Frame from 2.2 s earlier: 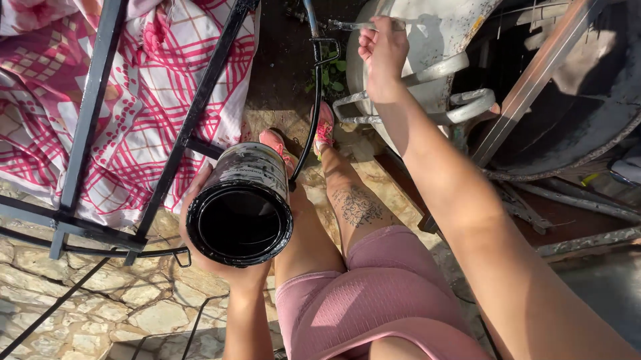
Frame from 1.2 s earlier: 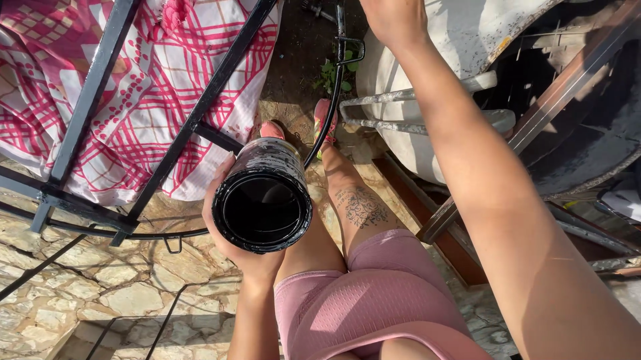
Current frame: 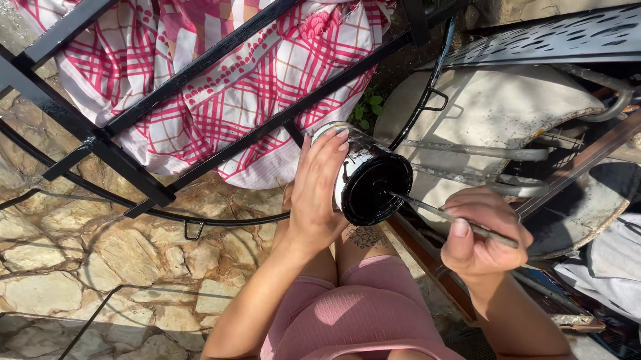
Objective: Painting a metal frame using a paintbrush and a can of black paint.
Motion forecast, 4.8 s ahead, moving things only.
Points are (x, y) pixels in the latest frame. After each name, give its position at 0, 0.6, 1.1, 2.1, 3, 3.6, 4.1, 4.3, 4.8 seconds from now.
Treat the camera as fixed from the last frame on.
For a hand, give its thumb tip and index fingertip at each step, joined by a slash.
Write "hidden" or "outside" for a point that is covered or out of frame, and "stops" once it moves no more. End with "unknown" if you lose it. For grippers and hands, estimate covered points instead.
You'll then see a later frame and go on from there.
can of black paint: (365, 177) (322, 159) (341, 153) (340, 180) (349, 177) (350, 180) (356, 184) stops
thin paintbrush: (446, 215) (405, 175) (421, 187) (474, 53) (483, 38) (470, 84) (478, 61) (482, 50) (478, 45)
left hand: (359, 189)/(343, 149) (303, 179)/(297, 128) (353, 157)/(318, 116) (351, 190)/(308, 157) (358, 192)/(315, 156) (361, 198)/(316, 160) (365, 197)/(322, 162) stops
right hand: (459, 214)/(459, 208) (433, 179)/(435, 174) (449, 200)/(439, 186) (476, 46)/(479, 50) (487, 24)/(487, 33) (484, 78)/(479, 80) (510, 23)/(502, 24) (486, 43)/(481, 46) (476, 44)/(472, 44)

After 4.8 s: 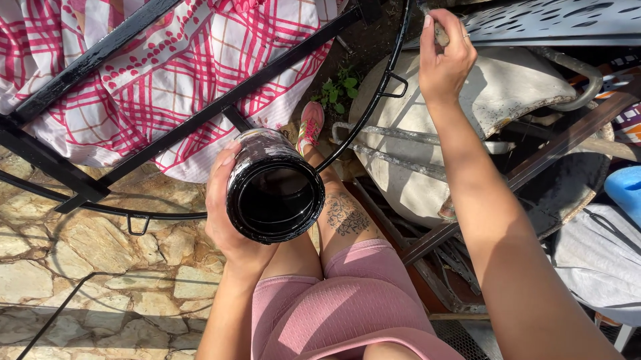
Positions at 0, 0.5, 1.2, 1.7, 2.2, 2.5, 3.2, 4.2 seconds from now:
can of black paint: (272, 187) (265, 188) (255, 189) (248, 193) (239, 194) (234, 196) (206, 200) (146, 207)
thin paintbrush: (433, 22) (422, 35) (431, 34) (484, 8) (457, 25) (435, 65) (457, 36) (426, 29)
left hand: (281, 203)/(231, 165) (272, 205)/(221, 164) (262, 203)/(210, 167) (256, 202)/(202, 170) (244, 202)/(193, 170) (231, 198)/(190, 171) (203, 204)/(165, 176) (145, 217)/(116, 185)
right hand: (430, 21)/(427, 21) (421, 36)/(421, 37) (433, 24)/(431, 30) outside/(460, 4) (468, 22)/(461, 23) (448, 54)/(443, 58) (440, 23)/(439, 43) (419, 13)/(426, 33)

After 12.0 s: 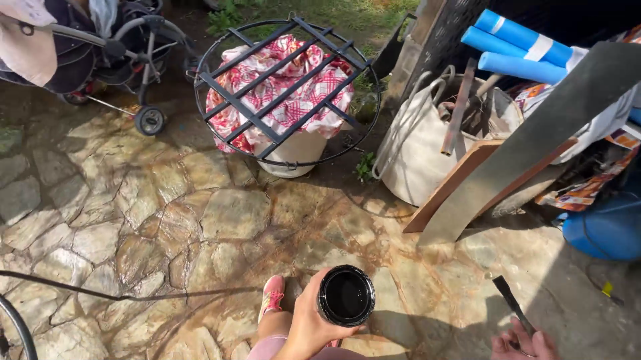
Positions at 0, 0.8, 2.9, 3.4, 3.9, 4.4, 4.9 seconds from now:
can of black paint: (346, 297) (214, 234) hidden hidden outside outside outside
thin paintbrush: (517, 310) (356, 219) (143, 21) outside outside (146, 10) outside
left hand: (363, 323)/(338, 270) (229, 253)/(207, 212) unknown
right hand: (541, 339)/(540, 333) (370, 235)/(370, 231) (153, 24)/(154, 23) (179, 1)/outside outside (134, 9)/(140, 12) outside

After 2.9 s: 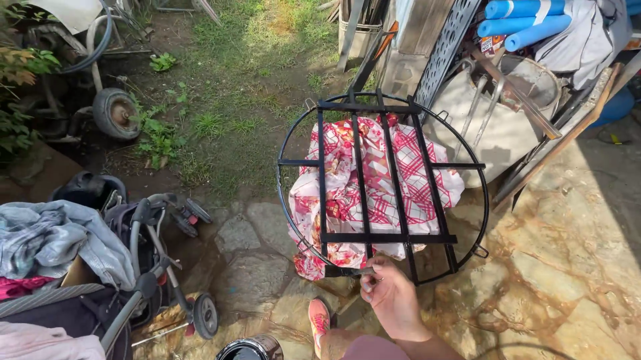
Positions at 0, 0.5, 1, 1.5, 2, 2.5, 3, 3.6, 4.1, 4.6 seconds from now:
can of black paint: hidden hidden (231, 197) (238, 179) (228, 168) (221, 162) (220, 167) (213, 166) (205, 166) (199, 160)
thin paintbrush: (353, 272) (332, 207) (346, 189) (324, 253) (279, 195) (220, 167) (238, 167) (239, 170) (237, 173) (228, 176)
right hand: (378, 267)/(372, 263) (351, 208)/(348, 204) (345, 201)/(352, 196) (324, 267)/(329, 263) (275, 203)/(285, 198) (217, 168)/(224, 167) (238, 167)/(244, 165) (243, 167)/(245, 168) (249, 169)/(246, 170) (231, 183)/(233, 176)

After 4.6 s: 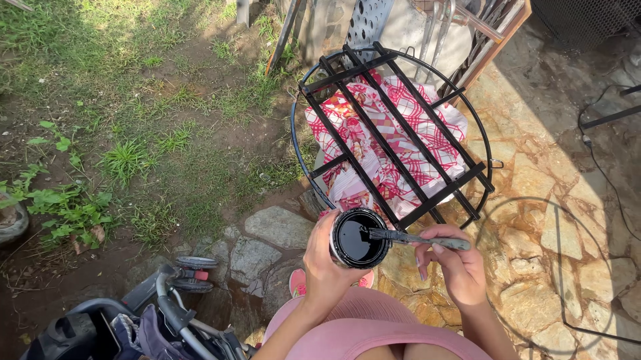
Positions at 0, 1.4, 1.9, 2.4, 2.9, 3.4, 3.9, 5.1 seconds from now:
can of black paint: (359, 238) (368, 231) (352, 200) (264, 151) (243, 76) (284, 24) outside outside
thin paintbrush: (415, 239) (414, 231) (389, 192) (304, 154) (285, 99) (314, 38) (354, 15) (356, 9)
left hand: (375, 256)/(338, 215) (385, 248)/(346, 207) (368, 211)/(331, 183) (280, 165)/(245, 131) (252, 92)/(234, 53) (287, 41)/(280, 3) outside outside
right hand: (436, 247)/(425, 237) (433, 238)/(427, 228) (413, 184)/(403, 184) (326, 146)/(320, 147) (304, 98)/(299, 98) (328, 36)/(323, 41) (367, 18)/(363, 15) (352, 9)/(355, 9)

